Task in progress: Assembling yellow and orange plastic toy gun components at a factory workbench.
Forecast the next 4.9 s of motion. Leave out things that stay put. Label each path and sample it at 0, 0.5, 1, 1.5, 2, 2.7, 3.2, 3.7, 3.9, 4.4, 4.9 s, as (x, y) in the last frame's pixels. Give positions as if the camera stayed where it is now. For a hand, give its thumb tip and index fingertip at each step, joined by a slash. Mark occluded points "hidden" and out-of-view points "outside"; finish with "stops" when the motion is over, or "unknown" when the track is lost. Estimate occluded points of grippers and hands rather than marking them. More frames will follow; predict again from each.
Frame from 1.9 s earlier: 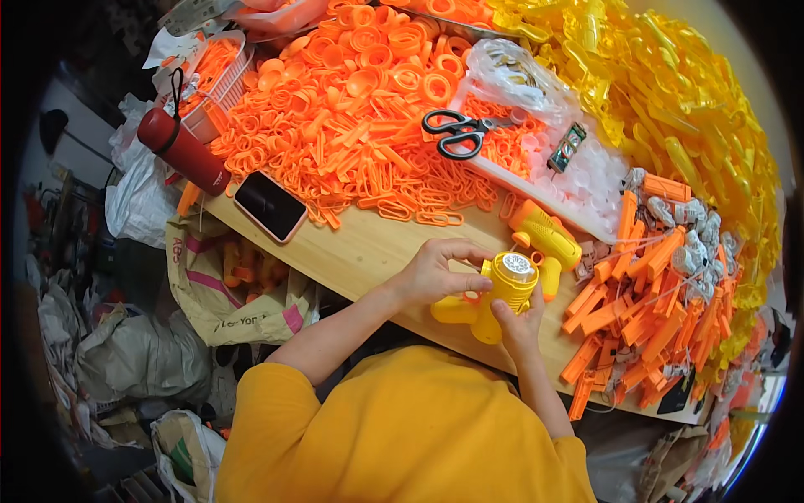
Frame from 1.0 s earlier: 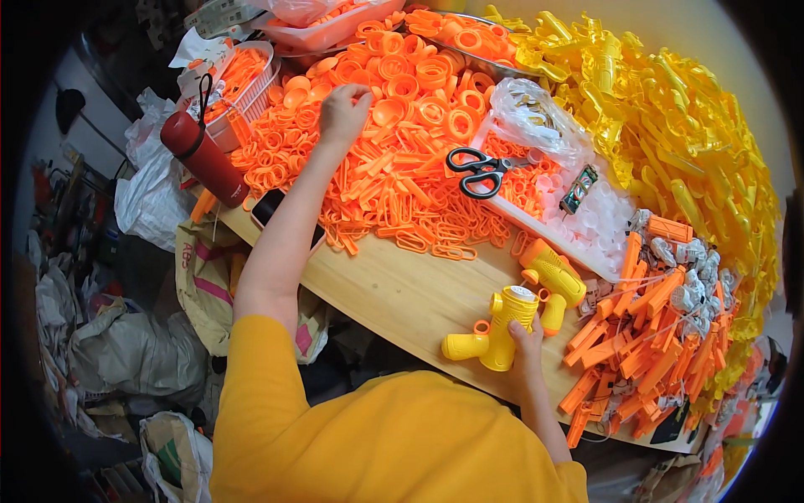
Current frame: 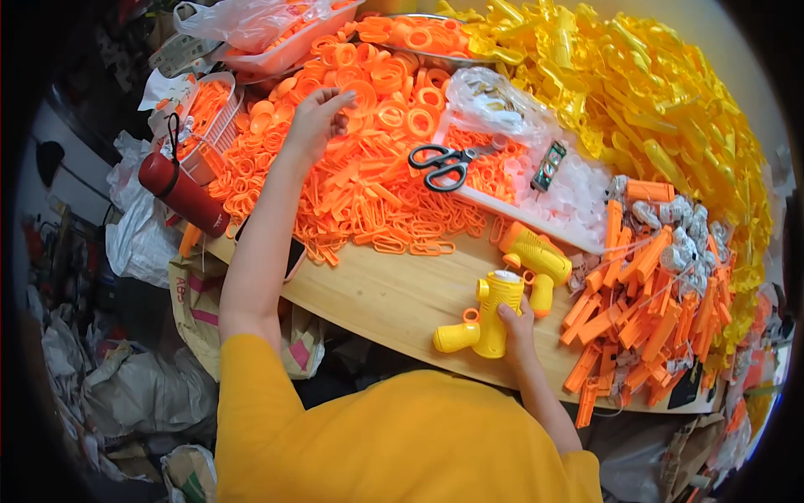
yellow toy bubble gun: (501, 319) (507, 323) (498, 325) (476, 336) (467, 343) (462, 364) (480, 295) (498, 310) (487, 306) (477, 300) (476, 300)
large orange nozzle ring: (357, 96) (430, 278) (458, 274) (462, 305) (447, 322) (446, 360) hidden hidden hidden hidden hidden
left hand: (350, 93)/(348, 95) (426, 298)/(426, 282) (459, 298)/(463, 258) (459, 322)/(475, 288) (471, 300)/(482, 294) (458, 342)/(485, 331) (446, 217)/(468, 247) (347, 122)/(349, 102) (326, 130)/(337, 116) (346, 143)/(330, 137) (345, 135)/(339, 129)

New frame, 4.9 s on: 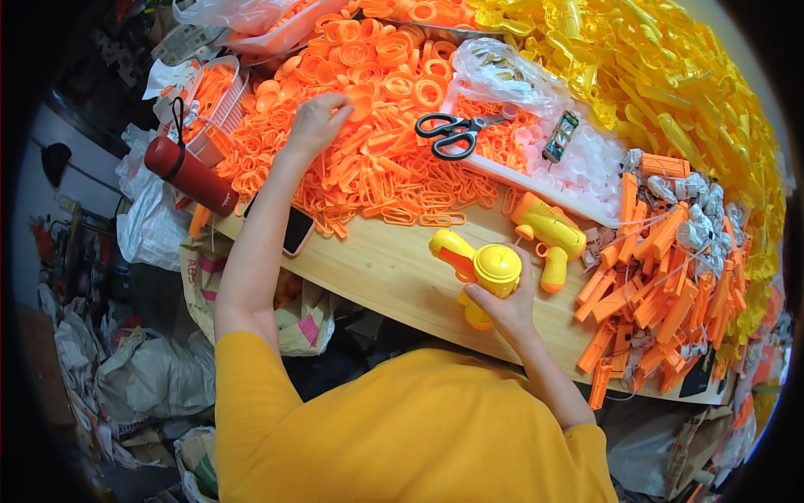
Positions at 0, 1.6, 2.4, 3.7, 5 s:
yellow toy bubble gun: (487, 273) (464, 318) (456, 288) (469, 282) (481, 297)
orange dome cap: (357, 104) hidden (462, 285) (478, 280) (502, 257)
small orange handle cap: hidden hidden hidden (347, 114) (437, 231)
left hand: (354, 110)/(347, 105) (500, 270)/(480, 275) (437, 189)/(435, 186) (359, 109)/(352, 105) (442, 210)/(446, 226)
right hand: (465, 286)/(497, 248) (435, 311)/(457, 281) (440, 297)/(463, 267) (449, 298)/(476, 259) (478, 278)/(488, 253)

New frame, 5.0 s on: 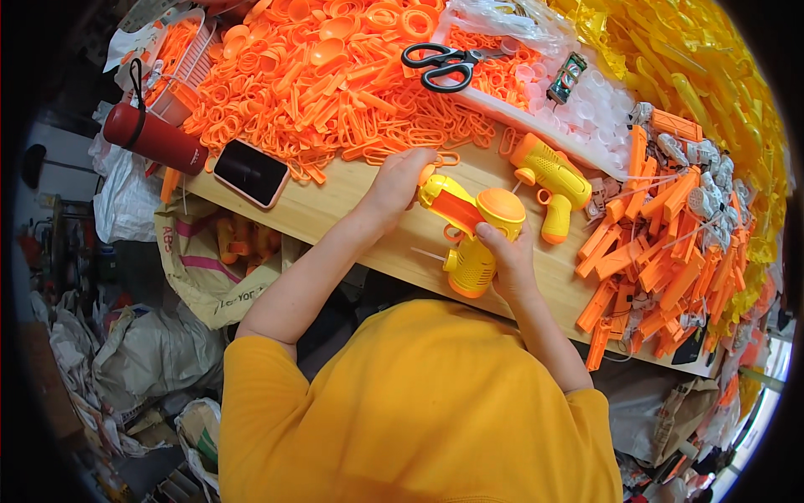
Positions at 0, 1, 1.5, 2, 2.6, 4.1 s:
yellow toy bubble gun: (477, 249) (477, 275) (502, 254) (496, 252) (511, 233) (469, 265)
large orange nozzle ring: hidden (471, 327) (489, 302) (481, 298) (487, 280) (494, 301)
orange dome cap: (501, 205) (486, 219) (522, 211) (520, 208) hidden hidden
small orange handle cap: (427, 174) (425, 233) (457, 199) (457, 190) (478, 163) hidden
orange top sight strip: hidden hidden hidden (386, 134) (417, 187) (480, 236)
left hand: (433, 150)/(438, 168) (443, 190)/(444, 211) (394, 154)/(391, 142) (400, 135)/(396, 121) (416, 177)/(417, 176) (477, 222)/(487, 215)
right hand: (475, 227)/(485, 199) (480, 240)/(462, 225) (513, 222)/(500, 211) (513, 217)/(497, 212) (550, 226)/(517, 203) (490, 227)/(451, 229)

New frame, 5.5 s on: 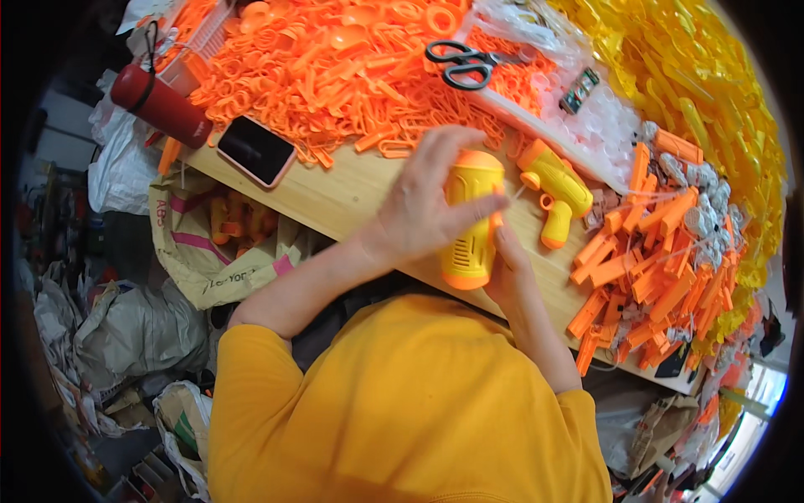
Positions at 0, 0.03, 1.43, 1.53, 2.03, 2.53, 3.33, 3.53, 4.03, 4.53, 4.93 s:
yellow toy bubble gun: (472, 224) (475, 212) (519, 214) (514, 213) (533, 210) (560, 219) (549, 219) (550, 218) (550, 205) (539, 205) (479, 211)
large orange nozzle ring: (465, 280) (465, 279) (493, 272) (487, 269) (509, 256) (532, 263) (515, 266) (517, 264) (511, 251) (514, 253) (458, 259)
orange dome cap: (477, 162) (484, 160) hidden hidden hidden hidden hidden hidden hidden hidden (503, 162)
orange top sight strip: (498, 207) (499, 197) (553, 217) (547, 214) hidden hidden (580, 228) (582, 226) (547, 215) (511, 204) (482, 197)
small orange ring: hidden hidden (211, 140) (219, 136) (213, 129) (454, 190) (500, 222) (501, 222) (504, 209) (499, 216) hidden
left hand: (496, 201)/(484, 147) (498, 210)/(486, 145) (207, 139)/(205, 136) (216, 140)/(213, 137) (215, 135)/(215, 133) (442, 176)/(451, 174) (496, 217)/(502, 198) (497, 221)/(506, 205) (526, 270)/(506, 198) (375, 307)/(399, 275) outside
right hand: (497, 229)/(462, 199) (496, 229)/(469, 194) (549, 227)/(526, 187) (545, 225)/(523, 187) (575, 215)/(538, 181) (598, 226)/(558, 183) (555, 227)/(539, 193) (559, 225)/(538, 187) (553, 209)/(539, 178) (547, 205)/(531, 178) (473, 230)/(530, 178)

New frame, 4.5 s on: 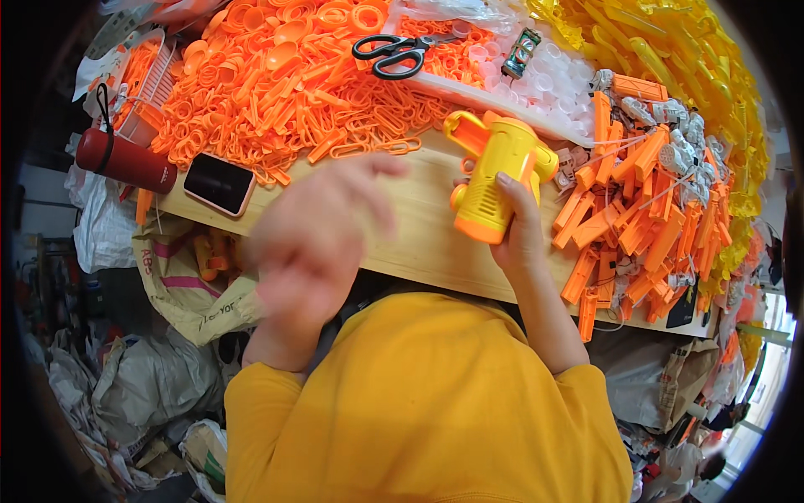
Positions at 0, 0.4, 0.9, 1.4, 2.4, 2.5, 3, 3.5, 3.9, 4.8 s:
yellow toy bubble gun: (496, 176) (438, 196) (414, 180) (398, 183) (421, 196) stops
large orange nozzle ring: (479, 230) (425, 248) (413, 227) (401, 230) (365, 204) stops
orange dome cap: hidden (452, 142) (406, 137) (390, 137) (457, 177) stops
small orange handle cap: hidden hidden (469, 145) (469, 177) (467, 238) stops
orange top sight strip: (467, 182) (437, 181) (386, 177) (373, 180) (407, 168) stops
small orange ring: (457, 196) hidden hidden hidden (393, 223) stops
orange oval frame: hidden hidden hidden hidden (379, 131) (376, 133) (366, 120) (399, 103) (384, 117) (443, 159)
small Bubble logo label: hidden hidden hidden hidden hidden hidden (467, 1) (478, 8) (485, 2) (444, 160)
left hand: (302, 305)/(338, 272) outside outside (160, 429)/(231, 388) (367, 136)/(363, 136) (365, 139)/(362, 136) (351, 126)/(353, 116) (378, 110)/(378, 101) (361, 122)/(363, 111) (415, 156)/(426, 144)
right hand: (504, 174)/(485, 151) (435, 216)/(486, 152) (427, 202)/(452, 154) (442, 181)/(421, 135) (483, 13)/(488, 11) outside outside/(481, 0) (494, 4)/(495, 4) outside/(502, 1) (474, 161)/(466, 152)

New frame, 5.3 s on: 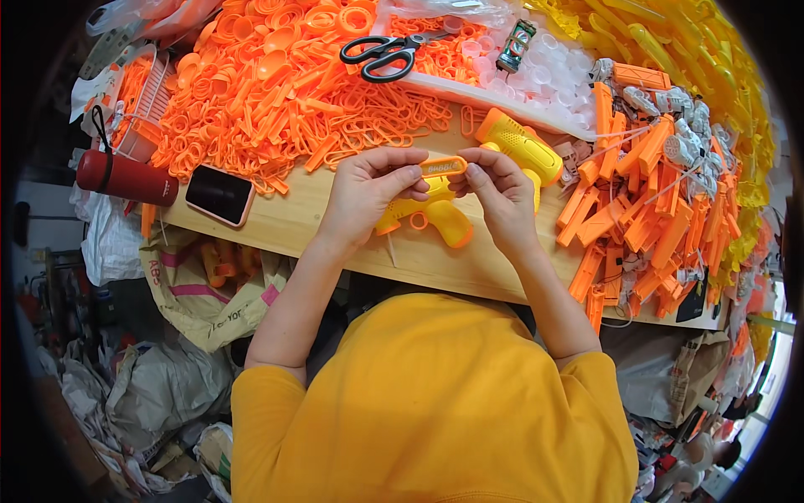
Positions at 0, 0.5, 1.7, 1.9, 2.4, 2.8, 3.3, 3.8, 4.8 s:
yellow toy bubble gun: (425, 202) (425, 202) (425, 202) (412, 200) (409, 201) (365, 204) stops
yellow toy bubble gun: (523, 147) (523, 147) (523, 147) (523, 147) (523, 147) (516, 148) (460, 164) (466, 169) (466, 169)
small orange handle cap: (465, 240) (465, 240) hidden hidden (454, 254) (416, 255) stops
small orange ring: (388, 228) (388, 228) (385, 229) (384, 229) (380, 233) (339, 233) stops
orange oval frame: (442, 166) (442, 169) (426, 187) (419, 189) (416, 195) (375, 197) stops
small Bubble logo label: (442, 167) (442, 170) (426, 187) (419, 189) (416, 195) (375, 197) stops
orange oval frame: hidden hidden (343, 160) (343, 160) (343, 160) (343, 161) (348, 153) (341, 142) (329, 123)
right hand: (471, 165)/(459, 155) (471, 166)/(465, 150) (440, 181)/(438, 166) (436, 183)/(439, 170) (444, 183)/(448, 169) (523, 164)/(543, 140) (479, 187)/(489, 148) (478, 12)/(478, 2) (455, 18)/(461, 10)

